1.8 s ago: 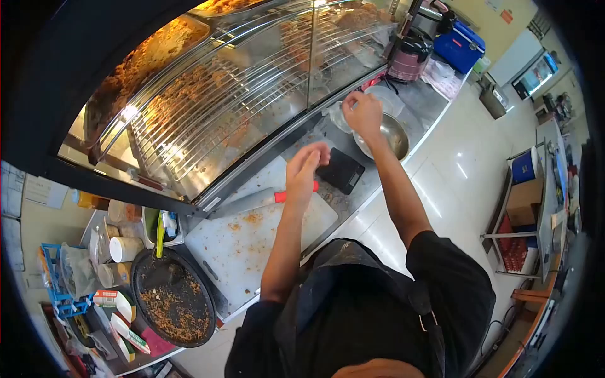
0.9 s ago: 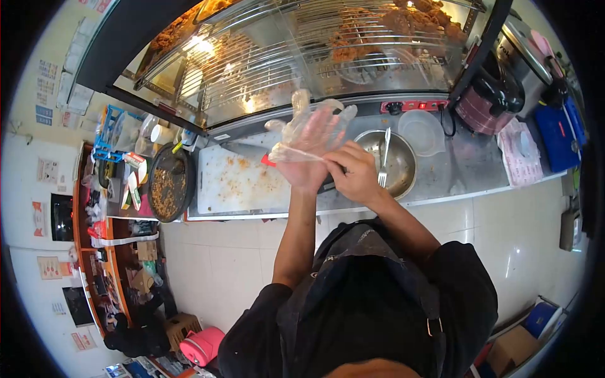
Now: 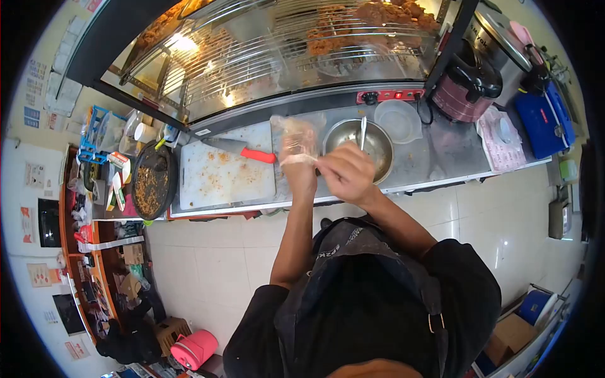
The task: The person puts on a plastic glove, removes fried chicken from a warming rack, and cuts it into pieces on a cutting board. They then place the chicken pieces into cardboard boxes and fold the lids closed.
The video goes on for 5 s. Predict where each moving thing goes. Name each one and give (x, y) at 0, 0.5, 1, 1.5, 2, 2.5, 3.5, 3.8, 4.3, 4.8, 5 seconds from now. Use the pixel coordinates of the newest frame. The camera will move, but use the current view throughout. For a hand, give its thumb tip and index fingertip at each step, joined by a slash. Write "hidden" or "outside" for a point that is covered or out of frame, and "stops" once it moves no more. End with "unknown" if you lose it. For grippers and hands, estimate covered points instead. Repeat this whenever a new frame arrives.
sliding glass door: (359, 43) (359, 43) (359, 43) (359, 43) (359, 43) (359, 43) (359, 43) (320, 23) (410, 41) stops
left hand: (309, 134)/(303, 123) (358, 129)/(356, 110) (352, 97)/(349, 96) (372, 121)/(383, 102) (311, 131)/(368, 91) (300, 129)/(340, 94) (266, 178)/(275, 158) (440, 77)/(412, 34) outside outside outside
right hand: (321, 163)/(323, 159) (374, 128)/(381, 123) (376, 153)/(381, 148) (391, 143)/(399, 139) (409, 109)/(416, 95) (405, 107)/(410, 93) (418, 43)/(437, 44) (372, 79)/(386, 71) (403, 160)/(406, 161) (421, 152)/(423, 156) (418, 152)/(420, 156)

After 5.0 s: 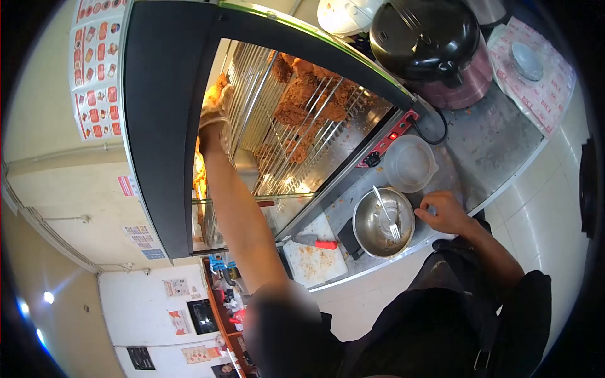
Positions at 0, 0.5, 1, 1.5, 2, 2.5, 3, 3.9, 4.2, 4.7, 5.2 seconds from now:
golden fried chicken fillet: hidden hidden hidden hidden (276, 253) (312, 264) stops
reddish-brown fried chicken fillet: hidden hidden hidden hidden hidden hidden hidden hidden hidden (311, 241) (304, 266)
left hand: (219, 93)/(207, 82) (220, 63)/(213, 52) (218, 72)/(213, 58) (251, 124)/(247, 107) (281, 261)/(263, 254) (297, 240)/(290, 245) (224, 131)/(213, 126) (218, 132)/(200, 132) (218, 150)/(208, 145) (290, 260)/(291, 257) (284, 276)/(281, 277)
right hand: (418, 214)/(426, 213) (436, 206)/(442, 204) (450, 196)/(456, 196) (421, 202)/(427, 205) (413, 209)/(418, 210) (405, 212)/(412, 212) (434, 208)/(440, 208) (456, 177)/(461, 183) (445, 182)/(451, 187) (372, 226)/(376, 225) (324, 248)/(318, 241)

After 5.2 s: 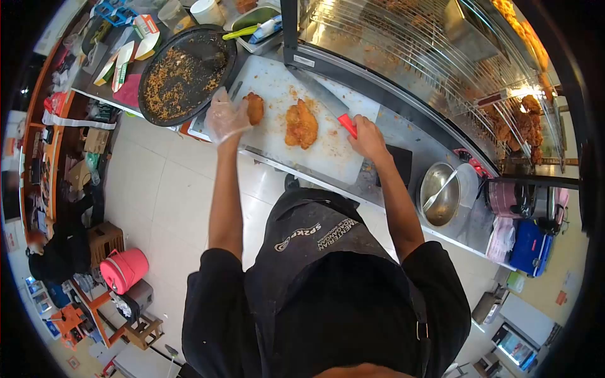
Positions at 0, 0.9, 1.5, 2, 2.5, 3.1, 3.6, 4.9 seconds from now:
red-handled knife: (333, 106) (331, 141) (338, 135) (366, 144) (339, 141) (335, 149) (346, 141) (360, 132)
golden fried chicken fillet: (301, 124) (281, 118) (266, 102) stops
long orange fried chicken fillet: hidden (239, 104) (258, 106) (316, 108) (333, 125) stops
left hand: (244, 99)/(233, 93) (248, 107)/(235, 102) (275, 108)/(266, 93) (314, 127)/(320, 100) (337, 97)/(345, 78) (357, 109)/(363, 94) (371, 98)/(364, 97) (370, 99)/(362, 99)
right hand: (352, 135)/(355, 121) (351, 171)/(357, 169) (352, 163)/(359, 165) (361, 181)/(364, 183) (341, 159)/(344, 166) (337, 161)/(342, 166) (347, 152)/(353, 158) (360, 143)/(367, 148)

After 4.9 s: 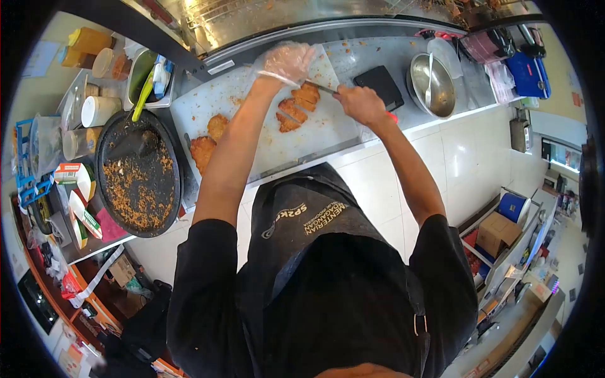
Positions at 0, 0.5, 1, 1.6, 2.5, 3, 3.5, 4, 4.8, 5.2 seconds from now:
red-handled knife: (327, 90) (344, 102) (328, 153) (303, 112) (274, 165) (286, 150) (330, 115) (282, 132) (289, 119) (290, 108)
golden fried chicken fillet: (217, 128) (217, 128) (217, 128) (217, 128) (217, 128) (217, 128) (264, 121) stops
long orange fried chicken fillet: (298, 106) (298, 106) (297, 104) (228, 120) (85, 181) stops
left hand: (311, 53)/(302, 57) (303, 126)/(316, 65) (301, 117)/(309, 80) (197, 145)/(206, 110) (71, 179)/(74, 185) (135, 202)/(129, 186) (284, 137)/(260, 109) (265, 83)/(255, 64) (265, 74)/(256, 75) (266, 66)/(259, 69)
right hand: (336, 99)/(344, 97) (360, 122)/(366, 119) (336, 167)/(336, 175) (323, 146)/(329, 144) (283, 183)/(289, 195) (292, 169)/(297, 179) (343, 142)/(349, 145) (296, 144)/(304, 143) (299, 128)/(310, 124) (301, 116)/(311, 112)

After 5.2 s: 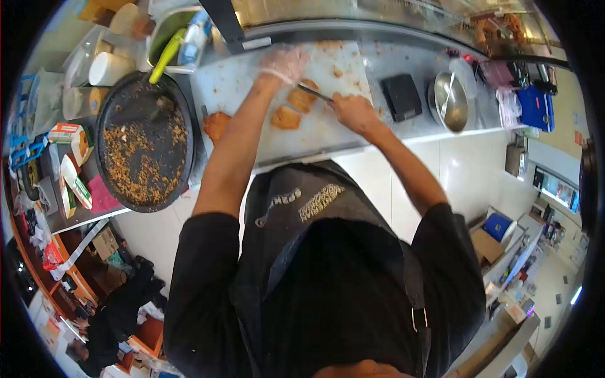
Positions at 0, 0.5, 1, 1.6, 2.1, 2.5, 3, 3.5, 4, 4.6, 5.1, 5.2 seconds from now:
red-handled knife: (321, 96) (305, 125) (326, 126) (323, 137) (290, 106) (337, 117) (312, 125) (308, 124) (328, 113) (308, 119) (300, 114) (305, 107)
golden fried chicken fillet: (295, 104) (295, 104) (295, 104) (302, 95) (237, 91) (93, 196) (72, 175) (75, 168) (75, 168) hidden hidden hidden
reddish-brown fried chicken fillet: (216, 127) (216, 127) (216, 127) (216, 127) (216, 127) (216, 127) (216, 127) (216, 127) (227, 123) (283, 110) stops
left hand: (306, 51)/(296, 52) (287, 73)/(274, 76) (289, 142)/(284, 91) (315, 101)/(302, 68) (211, 106)/(212, 80) (81, 225)/(73, 197) (63, 169)/(60, 175) (60, 213)/(58, 197) (242, 126)/(212, 114) (287, 88)/(274, 65) (278, 76)/(267, 62) (278, 68)/(268, 55)
right hand: (332, 106)/(341, 105) (314, 138)/(321, 134) (342, 150)/(349, 151) (326, 144)/(331, 153) (316, 134)/(324, 135) (351, 136)/(353, 134) (323, 149)/(332, 159) (315, 148)/(328, 152) (349, 139)/(356, 141) (321, 130)/(329, 129) (313, 124)/(322, 119) (313, 118)/(324, 113)

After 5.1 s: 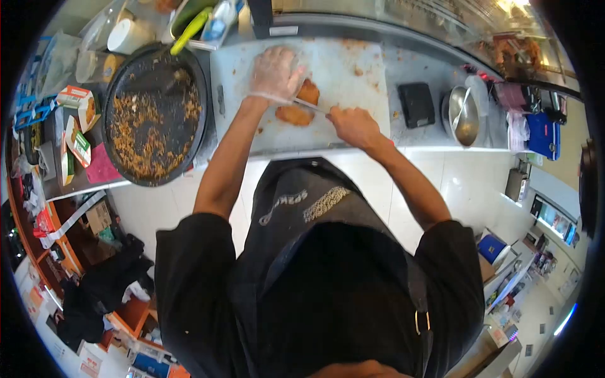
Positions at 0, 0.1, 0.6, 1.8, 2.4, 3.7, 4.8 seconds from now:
red-handled knife: (318, 109) (324, 102) (324, 90) (302, 138) (308, 128) (310, 130) (316, 152)
left hand: (301, 67)/(292, 52) (304, 59)/(294, 45) (306, 51)/(296, 41) (283, 83)/(277, 76) (228, 76)/(241, 68) (271, 70)/(264, 56) (304, 108)/(313, 80)
right hand: (329, 120)/(338, 117) (331, 113)/(342, 110) (332, 100)/(342, 99) (317, 150)/(322, 147) (332, 149)/(337, 149) (324, 143)/(330, 143) (314, 158)/(312, 167)

